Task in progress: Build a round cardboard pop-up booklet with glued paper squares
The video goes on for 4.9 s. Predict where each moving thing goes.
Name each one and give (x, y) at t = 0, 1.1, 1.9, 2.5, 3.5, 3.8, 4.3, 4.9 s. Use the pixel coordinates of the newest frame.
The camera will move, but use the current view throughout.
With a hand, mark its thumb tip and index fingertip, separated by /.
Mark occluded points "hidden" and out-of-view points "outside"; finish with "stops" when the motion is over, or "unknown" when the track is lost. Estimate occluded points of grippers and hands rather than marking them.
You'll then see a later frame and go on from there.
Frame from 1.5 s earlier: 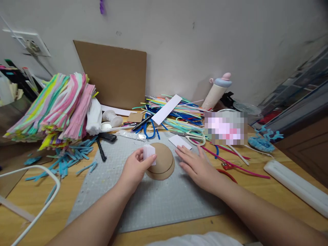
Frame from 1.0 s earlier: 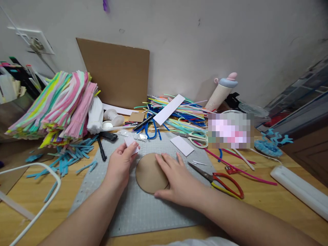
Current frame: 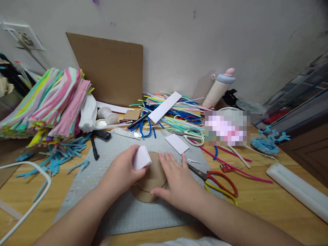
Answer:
yellow hot glue gun: hidden outside outside hidden (206, 153) (234, 125) (201, 146) (187, 158)
small stack of white paper squares: (142, 159) (151, 167) (151, 167) (151, 167) (151, 167) (154, 169) (136, 156) (130, 158)
left hand: (146, 166)/(143, 151) (65, 145)/(58, 138) unknown
right hand: (150, 191)/(159, 154) (166, 168)/(158, 159) (166, 166)/(160, 162) (156, 197)/(143, 172) (201, 150)/(191, 155) (225, 127)/(214, 131) (192, 144)/(187, 153) (177, 158)/(176, 167)

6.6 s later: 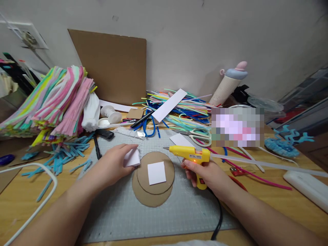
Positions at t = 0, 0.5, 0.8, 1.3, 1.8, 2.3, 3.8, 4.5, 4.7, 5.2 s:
yellow hot glue gun: (194, 157) (194, 156) (195, 156) (193, 156) (195, 156) (195, 155) (204, 162) (198, 170) (196, 172) (196, 180)
small stack of white paper squares: (132, 158) (147, 154) (153, 150) (146, 137) (149, 134) (144, 134) (121, 155) stops
white paper square: hidden hidden hidden (152, 153) (152, 153) (152, 153) (147, 158) (160, 178) (159, 176) (155, 170)
left hand: (135, 165)/(137, 146) (149, 163)/(152, 143) (155, 159)/(156, 139) (149, 144)/(148, 128) (151, 142)/(150, 126) (149, 143)/(145, 124) (142, 152)/(152, 153) (153, 176)/(165, 167) (153, 174)/(164, 166) (149, 170)/(159, 161)
right hand: (183, 160)/(182, 168) (183, 159)/(182, 167) (183, 159)/(183, 166) (183, 159)/(183, 167) (183, 159)/(184, 166) (183, 159)/(185, 166) (196, 170)/(187, 167) unknown

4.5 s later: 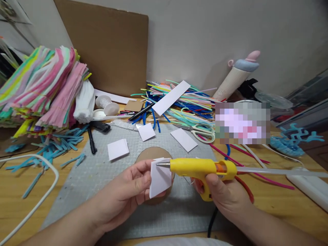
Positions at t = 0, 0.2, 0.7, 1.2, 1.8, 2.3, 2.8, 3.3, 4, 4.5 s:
yellow hot glue gun: (204, 169) (202, 172) (201, 181) (207, 171) (209, 170) (205, 169) (203, 177) (208, 167) (202, 179) (206, 167)
white paper square: (160, 177) (160, 176) (155, 169) (158, 172) (155, 170) (152, 165) (156, 169) (153, 164) (151, 161) (149, 161)
left hand: (153, 176)/(166, 165) (152, 174)/(165, 164) (149, 169)/(159, 158) (151, 168)/(163, 160) (148, 169)/(163, 158) (146, 164)/(157, 153) (150, 168)/(163, 158) (146, 164)/(159, 153) (147, 164)/(153, 150) (145, 163)/(153, 149)

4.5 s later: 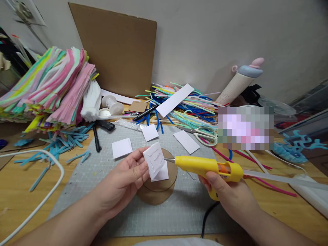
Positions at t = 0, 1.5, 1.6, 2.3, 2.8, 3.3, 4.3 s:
yellow hot glue gun: (209, 169) (211, 171) (210, 172) (211, 179) (216, 168) (216, 173) hidden
white paper square: (154, 160) (151, 158) (150, 157) (163, 174) (160, 168) (159, 167) (157, 163)
left hand: (151, 161)/(158, 149) (146, 158)/(156, 148) (145, 157)/(155, 147) (161, 176)/(166, 164) (155, 168)/(163, 157) (154, 167)/(162, 156) (154, 165)/(160, 152)
right hand: (202, 171)/(196, 174) (200, 174)/(197, 171) (198, 175)/(197, 178) (207, 184)/(197, 179) (209, 167)/(203, 171) (208, 177)/(201, 181) unknown

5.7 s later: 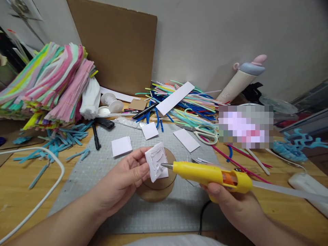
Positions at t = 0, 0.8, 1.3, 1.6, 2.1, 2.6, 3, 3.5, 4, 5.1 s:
yellow hot glue gun: (212, 176) (215, 161) (217, 152) (218, 152) (220, 153) (220, 153) (219, 153) (217, 153) (217, 153) (191, 159)
white paper square: (161, 171) (161, 171) (161, 171) (161, 171) (161, 171) (161, 171) (161, 171) (163, 169) (169, 164) (158, 163)
white paper square: (156, 161) (154, 157) (158, 160) (161, 165) (161, 165) (160, 165) (161, 166) (163, 166) (170, 164) (159, 163)
left hand: (152, 163)/(160, 150) (150, 159)/(157, 147) (157, 171)/(161, 157) (161, 174)/(165, 165) (159, 174)/(165, 165) (159, 174)/(165, 165) (163, 176)/(166, 158) (164, 175)/(170, 156) (171, 173)/(168, 144) (159, 174)/(157, 153)

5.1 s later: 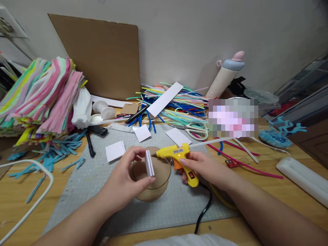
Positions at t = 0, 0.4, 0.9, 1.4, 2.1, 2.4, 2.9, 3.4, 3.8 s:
white paper square: (149, 164) (152, 169) (153, 170) (153, 171) (153, 171) (153, 171) (151, 174) (157, 179) (158, 180)
white paper square: (151, 164) (154, 169) (155, 170) (155, 171) (155, 171) (155, 171) (152, 173) (158, 179) (160, 180)
left hand: (151, 174)/(148, 154) (156, 183)/(155, 159) (155, 183)/(155, 160) (157, 184)/(154, 160) (157, 183)/(156, 164) (157, 184)/(157, 164) (156, 182)/(151, 161) (163, 197)/(158, 164) (165, 200)/(160, 166)
right hand: (177, 159)/(179, 168) (174, 180)/(162, 171) (165, 193)/(149, 167) (165, 196)/(150, 170) (169, 196)/(151, 166) (169, 196)/(150, 169) (173, 185)/(160, 166) (164, 201)/(164, 160) (163, 199)/(162, 162)

